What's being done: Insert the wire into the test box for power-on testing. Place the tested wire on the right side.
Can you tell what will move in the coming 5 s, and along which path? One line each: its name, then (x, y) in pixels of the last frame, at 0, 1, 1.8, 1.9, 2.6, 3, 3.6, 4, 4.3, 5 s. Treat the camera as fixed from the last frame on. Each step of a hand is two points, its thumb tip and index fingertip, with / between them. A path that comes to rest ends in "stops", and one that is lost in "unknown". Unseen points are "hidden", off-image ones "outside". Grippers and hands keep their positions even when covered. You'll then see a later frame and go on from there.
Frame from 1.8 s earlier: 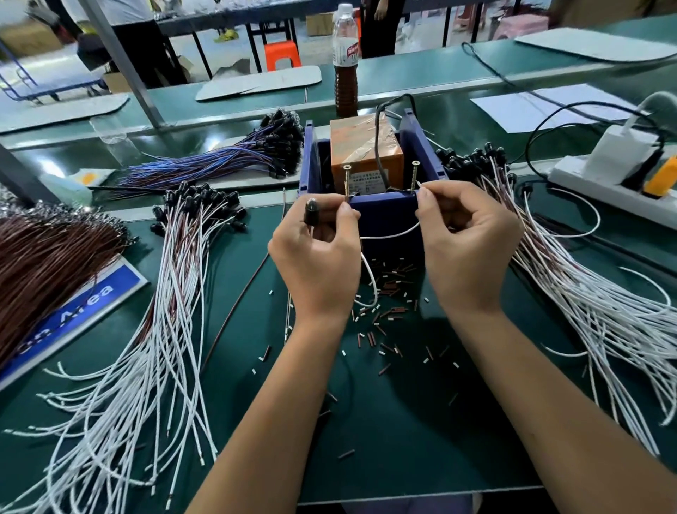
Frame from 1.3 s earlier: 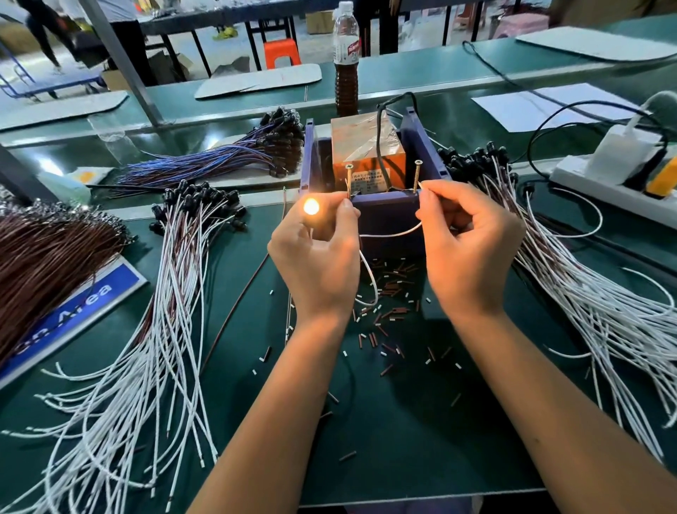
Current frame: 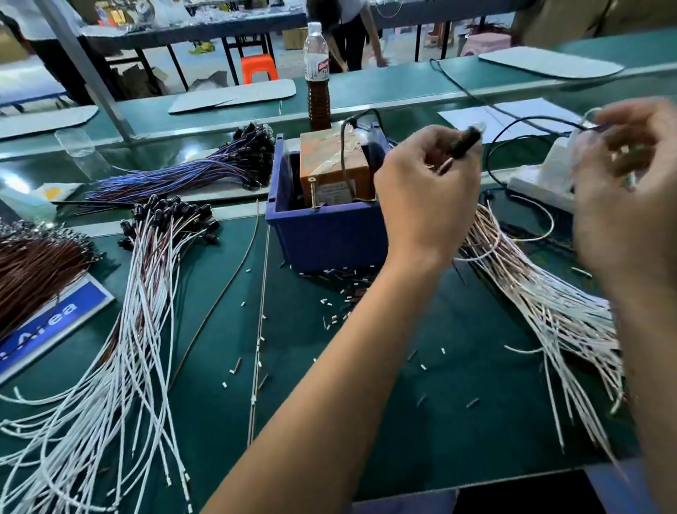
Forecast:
white and brown wire with small bulb: (465, 228) (496, 221) (492, 244) (492, 247) hidden hidden hidden hidden hidden hidden
white and brown wire with small bulb: hidden hidden hidden hidden hidden hidden hidden (155, 197) (165, 204) (138, 203)
left hand: (467, 145)/(471, 166) (490, 166)/(489, 165) (458, 197)/(447, 208) (461, 202)/(453, 212) (424, 290)/(427, 299) (217, 264)/(217, 266) (163, 265)/(155, 257) (141, 203)/(145, 207) (145, 212)/(154, 215) (61, 123)/(79, 122)
right hand: (586, 131)/(591, 113) (542, 250)/(556, 282) (520, 255)/(525, 241) (498, 256)/(501, 243) (408, 223)/(409, 229) (240, 297)/(253, 302) (202, 293)/(199, 301) (177, 238)/(176, 265) (192, 245)/(196, 268) (141, 198)/(141, 203)

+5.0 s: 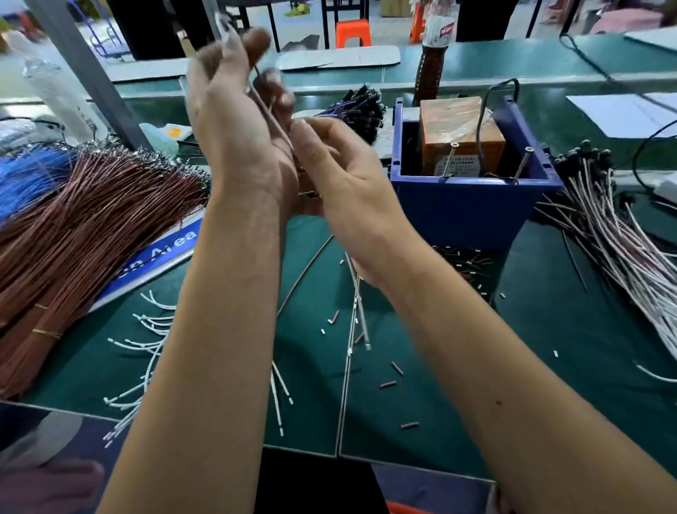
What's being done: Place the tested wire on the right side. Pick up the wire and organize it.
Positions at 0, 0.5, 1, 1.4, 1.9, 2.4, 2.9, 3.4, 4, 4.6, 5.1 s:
white and brown wire with small bulb: (288, 143) (369, 145) (434, 269) (442, 281) (433, 292) (426, 293) (419, 277) (460, 291) (445, 322) (423, 307) (413, 320)
left hand: (243, 55)/(256, 56) (311, 101)/(326, 96) (446, 218)/(438, 222) (470, 257)/(467, 262) (465, 249)/(464, 268) (460, 249)/(456, 265) (436, 222)/(445, 238) (488, 236)/(499, 254) (459, 234)/(467, 264) (440, 225)/(455, 250) (459, 244)/(471, 270)
right hand: (299, 137)/(290, 144) (419, 164)/(412, 166) (485, 236)/(484, 225) (487, 233)/(490, 224) (490, 235)/(488, 228) (479, 241)/(478, 241) (511, 228)/(509, 230) (491, 232)/(485, 233) (485, 273)/(482, 267) (517, 238)/(518, 241) (491, 248)/(486, 248)

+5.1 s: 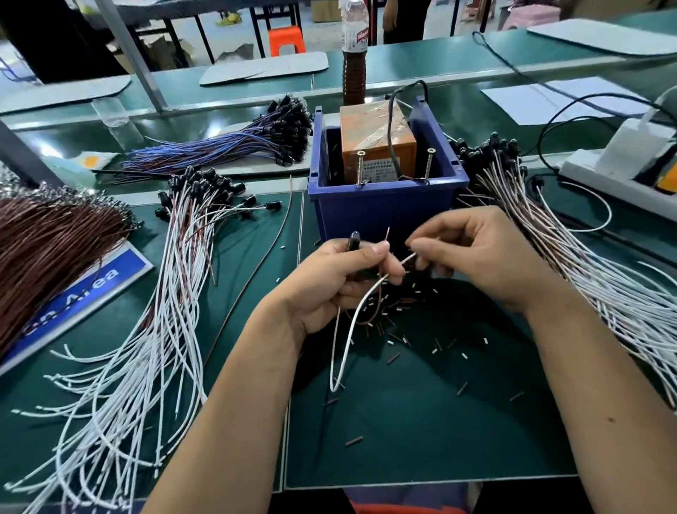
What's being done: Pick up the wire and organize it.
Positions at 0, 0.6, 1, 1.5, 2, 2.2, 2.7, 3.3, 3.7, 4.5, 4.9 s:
white and brown wire with small bulb: (350, 331) (381, 338) (406, 344) (413, 333) (417, 364) (407, 345) (398, 333) (401, 337) (400, 338) (487, 286) (590, 140)
left hand: (384, 248)/(397, 272) (385, 245)/(398, 267) (382, 244)/(399, 263) (373, 224)/(393, 245) (363, 207)/(385, 227) (349, 198)/(373, 208) (336, 198)/(341, 205) (346, 203)/(348, 190) (345, 199)/(351, 191) (426, 94)/(476, 122) outside/(583, 13)
right hand: (413, 248)/(410, 248) (408, 229)/(403, 245) (398, 233)/(394, 247) (399, 225)/(394, 256) (400, 238)/(397, 242) (424, 209)/(428, 201) (451, 198)/(456, 168) (449, 204)/(442, 180) (449, 207)/(438, 183) (588, 181)/(587, 172) (623, 164)/(599, 196)

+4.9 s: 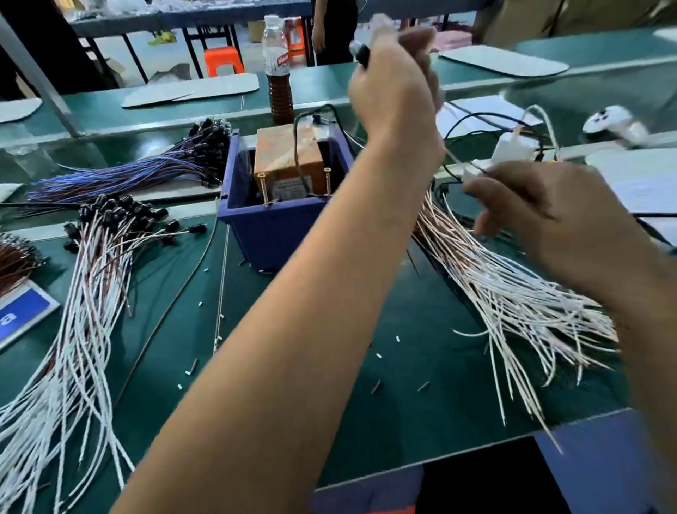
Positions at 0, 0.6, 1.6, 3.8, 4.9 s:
white and brown wire with small bulb: (450, 157) (431, 194) hidden hidden hidden
white and brown wire with small bulb: hidden hidden hidden (249, 232) (318, 256)
left hand: (385, 38)/(427, 53) (413, 119)/(419, 112) (413, 226)/(423, 229) (174, 192)/(180, 193) (312, 264)/(305, 267)
right hand: (473, 176)/(466, 203) (520, 238)/(529, 274) (432, 241)/(435, 236) (287, 231)/(290, 247) (324, 248)/(323, 248)

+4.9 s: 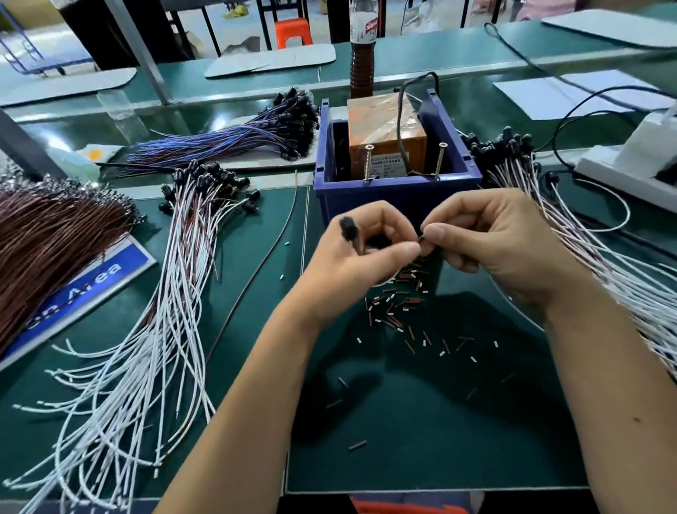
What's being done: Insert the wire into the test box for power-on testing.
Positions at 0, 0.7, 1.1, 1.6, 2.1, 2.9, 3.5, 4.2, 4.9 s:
white and brown wire with small bulb: (419, 242) (416, 242) (421, 245) (408, 223) (386, 244) (373, 298) (390, 335) (398, 313) (390, 285)
left hand: (411, 250)/(402, 252) (411, 252)/(408, 248) (402, 249)/(399, 252) (384, 231)/(385, 237) (371, 211)/(375, 219) (377, 207)/(395, 203) (402, 250)/(417, 271) (368, 213)/(388, 220) (290, 178)/(304, 176)
right hand: (427, 234)/(425, 234) (422, 228)/(417, 232) (418, 225)/(418, 234) (430, 245)/(426, 236) (517, 186)/(485, 174) (388, 255)/(400, 265) (416, 224)/(397, 240) (386, 254)/(384, 276) (517, 196)/(509, 181)

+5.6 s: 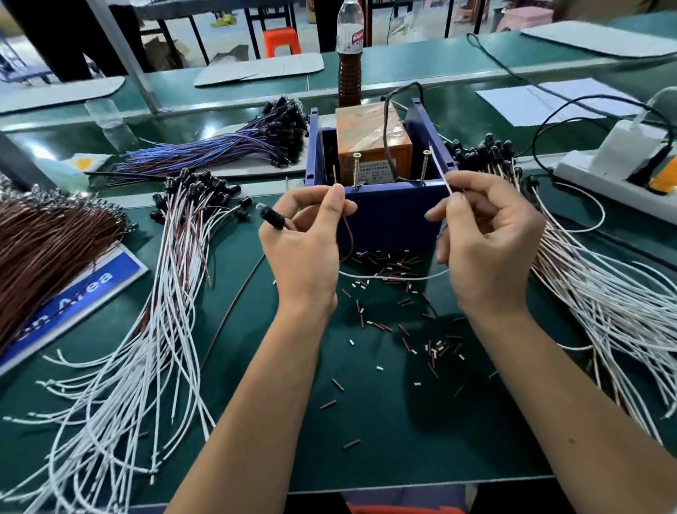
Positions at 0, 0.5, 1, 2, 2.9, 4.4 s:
white and brown wire with small bulb: (376, 278) (380, 279) (384, 280) (383, 281) (384, 280) (530, 247)
left hand: (335, 191)/(335, 201) (341, 193)/(348, 195) (342, 198)/(349, 190) (345, 196)/(349, 190) (346, 194)/(351, 191) (548, 132)/(568, 144)
right hand: (457, 196)/(445, 184) (455, 217)/(437, 176) (451, 219)/(434, 175) (440, 198)/(431, 184) (444, 202)/(432, 185) outside

